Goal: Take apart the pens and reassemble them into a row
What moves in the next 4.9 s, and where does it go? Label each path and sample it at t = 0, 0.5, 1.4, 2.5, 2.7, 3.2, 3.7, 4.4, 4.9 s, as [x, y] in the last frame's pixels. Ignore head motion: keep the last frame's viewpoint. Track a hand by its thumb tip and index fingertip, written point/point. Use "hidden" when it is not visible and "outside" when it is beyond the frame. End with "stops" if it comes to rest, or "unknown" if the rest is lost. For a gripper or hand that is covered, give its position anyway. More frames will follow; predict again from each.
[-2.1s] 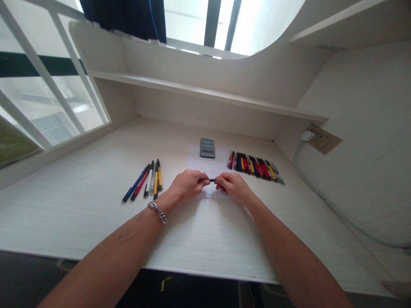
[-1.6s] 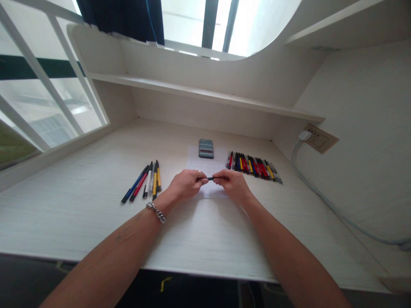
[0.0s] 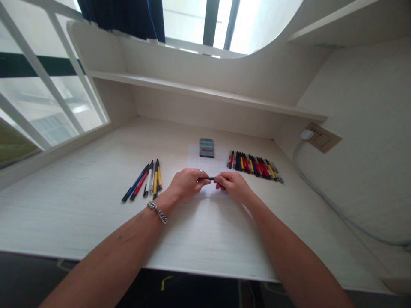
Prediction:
black pen grip: [211, 178] [211, 178] [212, 177] [213, 176] [212, 176] [213, 177] [214, 177] [216, 175] [221, 173]
right hand: [216, 178]/[216, 188] [216, 180]/[214, 179] [218, 178]/[214, 179] [216, 178]/[214, 175] [215, 178]/[214, 176] [218, 177]/[218, 176] [220, 174]/[219, 176] [222, 173]/[221, 173] [226, 171]/[226, 171]

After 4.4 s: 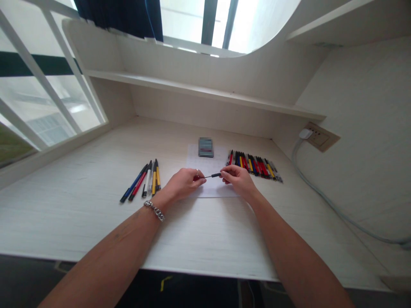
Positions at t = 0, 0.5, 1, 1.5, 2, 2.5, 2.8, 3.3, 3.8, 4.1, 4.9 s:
thin ink refill: [207, 177] [206, 171] [211, 169] [212, 170] [211, 171] [211, 171] [209, 171] [212, 171] stops
right hand: [221, 173]/[220, 173] [225, 171]/[225, 171] [213, 175]/[213, 176] [212, 176]/[211, 183] [214, 177]/[212, 183] [214, 178]/[210, 179] [214, 178]/[210, 182] [213, 177]/[212, 186] [213, 178]/[210, 184] [214, 178]/[209, 182] [213, 176]/[212, 186]

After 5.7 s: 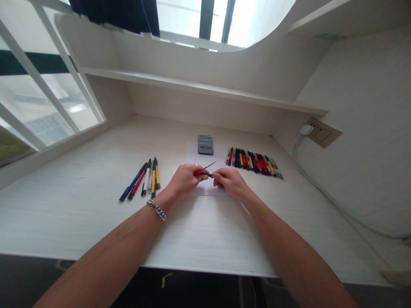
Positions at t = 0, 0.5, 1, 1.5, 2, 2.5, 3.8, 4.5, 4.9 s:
black pen cap: hidden hidden hidden [216, 170] [220, 167] [217, 167] [209, 172] [209, 164] [207, 164]
thin ink refill: [209, 166] [211, 167] [212, 166] [203, 162] [204, 162] [203, 162] [207, 162] [201, 159] [202, 160]
left hand: [208, 177]/[209, 176] [209, 178]/[210, 177] [209, 173]/[208, 179] [205, 168]/[204, 177] [206, 173]/[206, 172] [204, 173]/[205, 171] [202, 174]/[203, 170] [202, 165]/[200, 171] [200, 165]/[200, 171]
right hand: [214, 176]/[213, 184] [212, 175]/[212, 183] [212, 174]/[210, 181] [218, 173]/[215, 171] [222, 169]/[219, 166] [221, 169]/[218, 168] [207, 174]/[203, 173] [214, 166]/[210, 164] [214, 165]/[211, 162]

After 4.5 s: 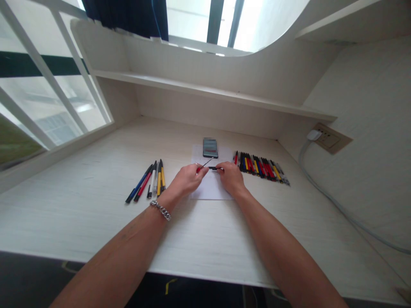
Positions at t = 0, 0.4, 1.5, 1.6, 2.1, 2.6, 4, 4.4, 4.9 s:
red pen barrel: [198, 170] [198, 170] [198, 174] [198, 174] [199, 176] [200, 176] hidden [208, 181] [205, 173]
thin ink refill: [207, 163] [208, 164] [206, 170] [205, 171] [208, 172] [213, 173] [214, 174] stops
left hand: [208, 168]/[205, 175] [206, 168]/[205, 174] [205, 173]/[203, 178] [205, 174]/[204, 178] [207, 175]/[204, 180] [207, 176]/[206, 179] [213, 180]/[215, 179] [214, 183]/[216, 186] [208, 175]/[209, 174]
right hand: [219, 169]/[215, 168] [220, 168]/[216, 165] [222, 172]/[218, 171] [221, 172]/[217, 172] [223, 167]/[219, 165] [225, 170]/[221, 171] [215, 172]/[211, 179] [212, 178]/[212, 182] [222, 179]/[217, 176]

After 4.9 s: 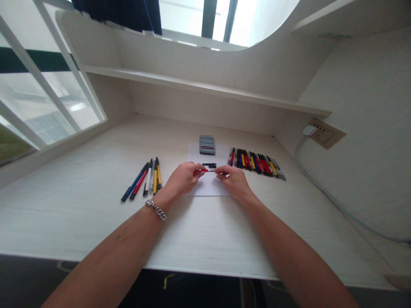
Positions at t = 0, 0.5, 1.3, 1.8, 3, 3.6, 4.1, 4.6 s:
red pen barrel: [201, 170] [200, 171] [209, 180] [211, 182] [213, 181] [210, 171] [204, 165] [207, 170]
left hand: [204, 172]/[206, 171] [204, 173]/[204, 172] [213, 183]/[215, 180] [207, 185]/[210, 182] [194, 165]/[195, 158] [210, 174]/[212, 173] [206, 169]/[206, 167] [206, 172]/[211, 171]
right hand: [219, 175]/[214, 172] [225, 171]/[220, 169] [223, 172]/[220, 172] [222, 182]/[218, 182] [225, 182]/[222, 179] [220, 172]/[217, 166] [218, 176]/[215, 177] [224, 167]/[222, 166]

